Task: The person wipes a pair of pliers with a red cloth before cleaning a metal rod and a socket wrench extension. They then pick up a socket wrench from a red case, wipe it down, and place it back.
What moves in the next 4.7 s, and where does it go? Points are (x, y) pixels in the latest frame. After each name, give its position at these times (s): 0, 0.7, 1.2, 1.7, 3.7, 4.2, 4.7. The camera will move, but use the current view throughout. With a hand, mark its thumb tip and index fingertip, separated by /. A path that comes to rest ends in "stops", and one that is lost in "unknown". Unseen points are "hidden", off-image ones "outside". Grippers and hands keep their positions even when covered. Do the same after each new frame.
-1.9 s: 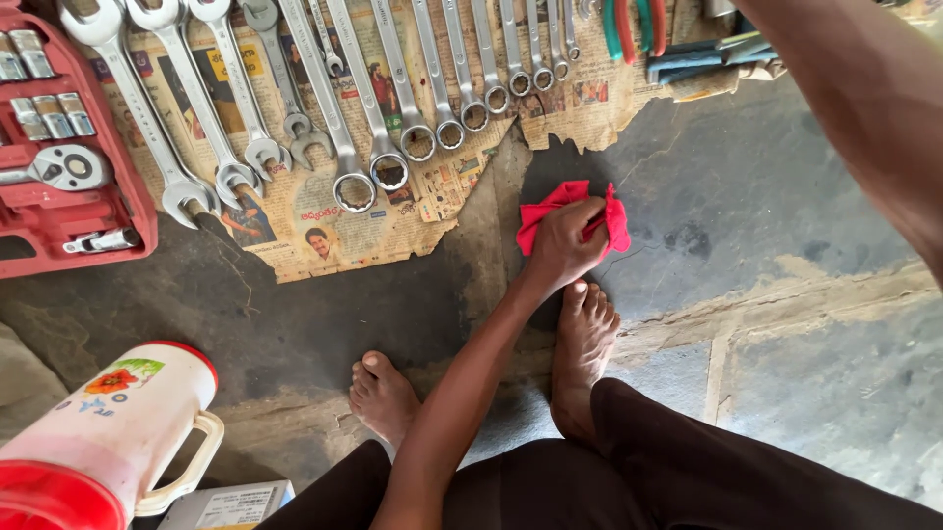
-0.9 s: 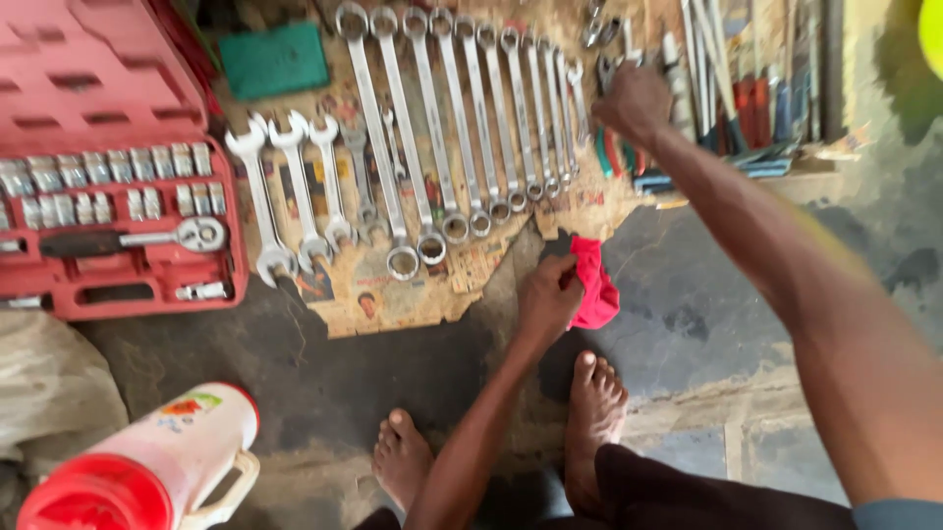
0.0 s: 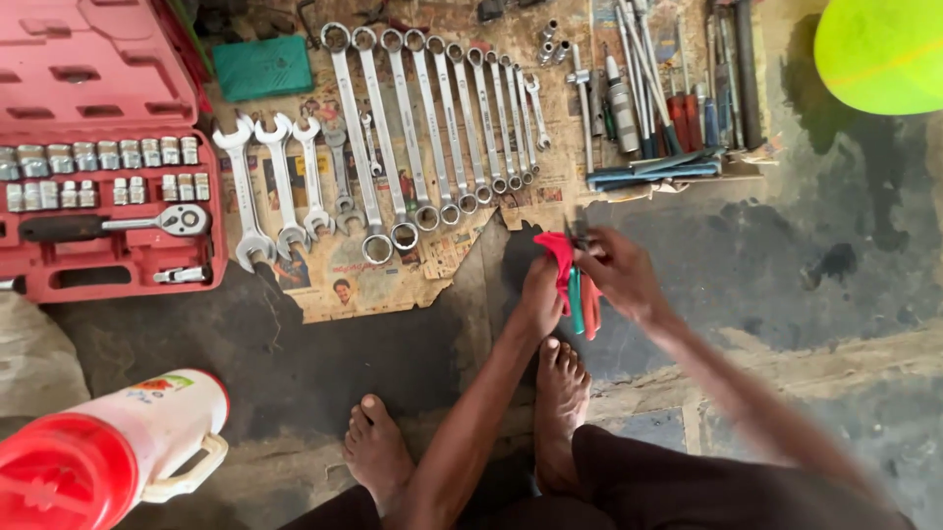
red cloth: (557, 262) (561, 252) (556, 247) (585, 258) hidden (654, 295) (601, 265)
green-handled long-nose pliers: (576, 286) (553, 272) (562, 281) (609, 339) hidden (712, 286) (651, 281)
orange-handled pliers: (591, 291) (630, 278) (772, 369) stops
left hand: (570, 256)/(586, 257) (541, 240)/(556, 224) (539, 234)/(540, 230) (587, 255)/(593, 228) (845, 382)/(869, 370) (654, 279)/(657, 261) (607, 240)/(629, 231)
right hand: (574, 261)/(576, 243) (615, 282)/(629, 266) (555, 313)/(573, 282) (583, 332)/(576, 312) unknown

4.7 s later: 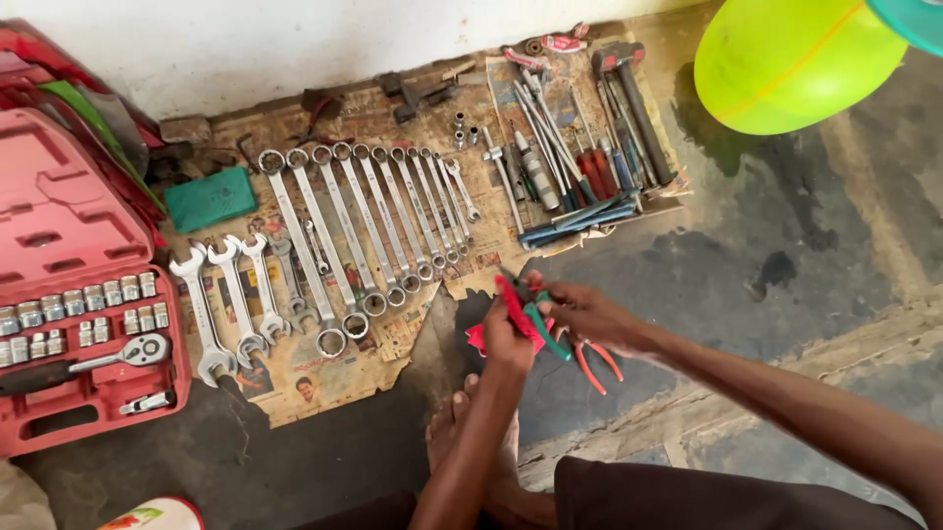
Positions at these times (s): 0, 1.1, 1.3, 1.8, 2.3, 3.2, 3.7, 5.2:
red cloth: (508, 312) (512, 265) (522, 276) (508, 281) (557, 319) (519, 280) (499, 283) (489, 276)
green-handled long-nose pliers: (535, 312) (544, 274) (552, 252) (556, 259) (557, 248) (542, 287) (526, 308) (524, 308)
left hand: (507, 286)/(527, 275) (498, 250)/(540, 238) (504, 243)/(523, 234) (499, 238)/(492, 262) (561, 296)/(584, 301) (517, 283)/(525, 274) (481, 275)/(489, 266) (454, 268)/(489, 257)
right hand: (542, 307)/(534, 305) (530, 288)/(537, 262) (539, 278)/(549, 249) (548, 281)/(557, 262) (552, 260)/(561, 241) (541, 280)/(539, 278) (523, 311)/(532, 310) (524, 327)/(527, 344)

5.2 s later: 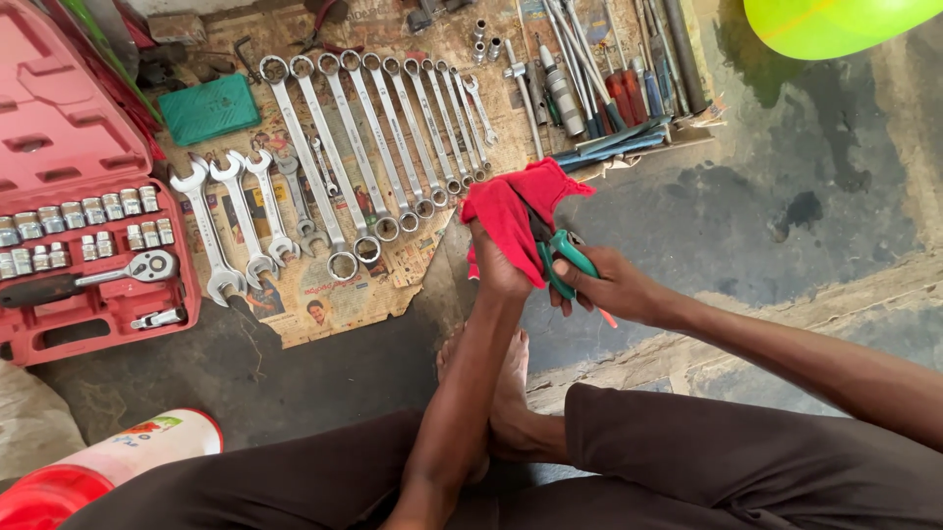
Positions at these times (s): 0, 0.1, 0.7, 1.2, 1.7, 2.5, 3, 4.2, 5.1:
red cloth: (516, 211) (519, 209) (531, 212) (539, 208) (521, 209) (539, 213) (544, 207) (532, 224) (544, 220)
green-handled long-nose pliers: (554, 247) (557, 246) (567, 250) (576, 242) (561, 252) (562, 247) (563, 228) (568, 212) (572, 192)
left hand: (479, 200)/(517, 189) (486, 198)/(520, 189) (532, 207)/(534, 200) (554, 212)/(547, 197) (521, 198)/(528, 189) (532, 201)/(540, 205) (536, 201)/(542, 208) (546, 229)/(550, 232) (555, 217)/(558, 214)
right hand: (555, 268)/(554, 286) (558, 262)/(555, 279) (556, 275)/(553, 287) (574, 256)/(572, 277) (563, 272)/(563, 290) (555, 286)/(576, 232) (554, 280)/(567, 231) (571, 226)/(579, 234) (574, 209)/(596, 226)

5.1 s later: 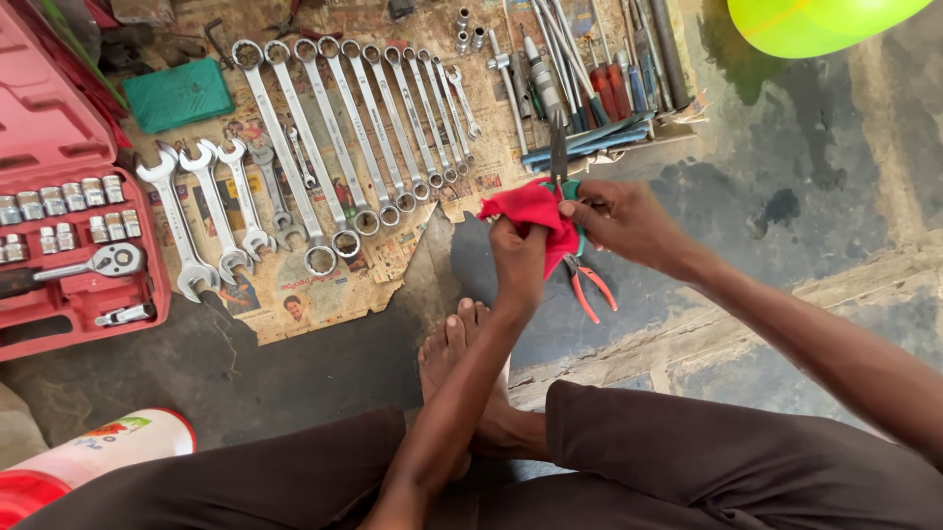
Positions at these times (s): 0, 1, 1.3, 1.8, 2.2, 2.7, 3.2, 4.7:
red cloth: (533, 215) (524, 210) (529, 217) (552, 247) (569, 255) (544, 220) (543, 247) (541, 222)
green-handled long-nose pliers: (563, 187) (560, 189) (569, 191) (560, 176) (583, 158) (574, 182) (569, 202) (564, 213)
left hand: (544, 212)/(548, 209) (537, 216)/(541, 207) (553, 214)/(562, 215) (527, 221)/(538, 257) (549, 222)/(568, 244) (555, 214)/(561, 206) (523, 230)/(541, 209) (550, 214)/(555, 209)
right hand: (564, 204)/(586, 221) (567, 231)/(583, 221) (582, 222)/(606, 216) (579, 194)/(590, 194) (597, 173)/(608, 177) (587, 199)/(603, 204) (593, 218)/(599, 225) (579, 245)/(581, 243)

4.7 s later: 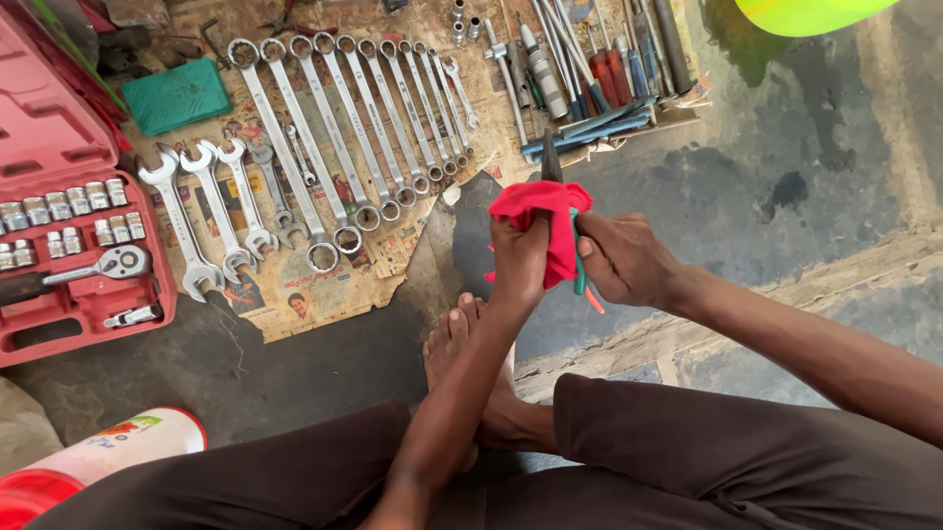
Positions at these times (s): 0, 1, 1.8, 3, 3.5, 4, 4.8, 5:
red cloth: (542, 221) (556, 222) (570, 239) (596, 282) (594, 267) (572, 248) (600, 277) (593, 278)
green-handled long-nose pliers: (564, 211) (575, 216) (619, 242) (620, 241) (643, 203) (619, 237) (651, 191) (675, 178)
left hand: (551, 212)/(556, 207) (557, 212)/(571, 210) (607, 247)/(603, 256) (589, 244)/(608, 251) (597, 244)/(612, 252) (597, 243)/(603, 251) (603, 249)/(604, 254) (598, 252)/(597, 254)
right hand: (580, 243)/(582, 241) (611, 166)/(611, 159) (619, 162)/(597, 189) (633, 167)/(604, 193) (674, 133)/(639, 160) (629, 158)/(606, 185) (687, 116)/(650, 145) (717, 104)/(679, 134)

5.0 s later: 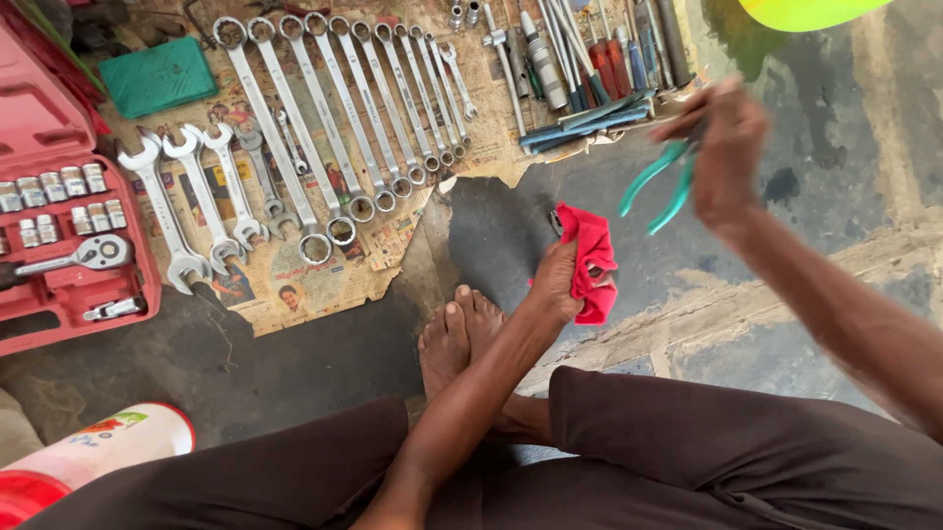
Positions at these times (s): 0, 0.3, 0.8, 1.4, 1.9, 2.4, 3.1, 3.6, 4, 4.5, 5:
red cloth: (589, 262) (581, 225) (575, 221) (570, 226) (572, 237) (575, 254) (575, 254) (585, 252) (569, 246) stops
green-handled long-nose pliers: (676, 159) (645, 182) (621, 217) (614, 234) (611, 248) (612, 245) (587, 190) (515, 57) (486, 82) (483, 86) (481, 94)
left hand: (596, 236)/(594, 237) (587, 220)/(592, 217) (595, 231)/(597, 213) (589, 229)/(591, 222) (593, 246)/(595, 229) (589, 239)/(592, 240) (595, 248)/(592, 237) (610, 252)/(612, 243) (590, 242)/(594, 240) (585, 243)/(588, 239) (579, 243)/(581, 241)
right hand: (723, 81)/(682, 112) (680, 99)/(641, 129) (624, 137)/(589, 165) (606, 161)/(580, 180) (597, 171)/(569, 195) (613, 168)/(588, 192) (567, 181)/(573, 168) (501, 66)/(499, 55) (487, 84)/(493, 71) (478, 81)/(490, 67) (475, 85)/(487, 70)

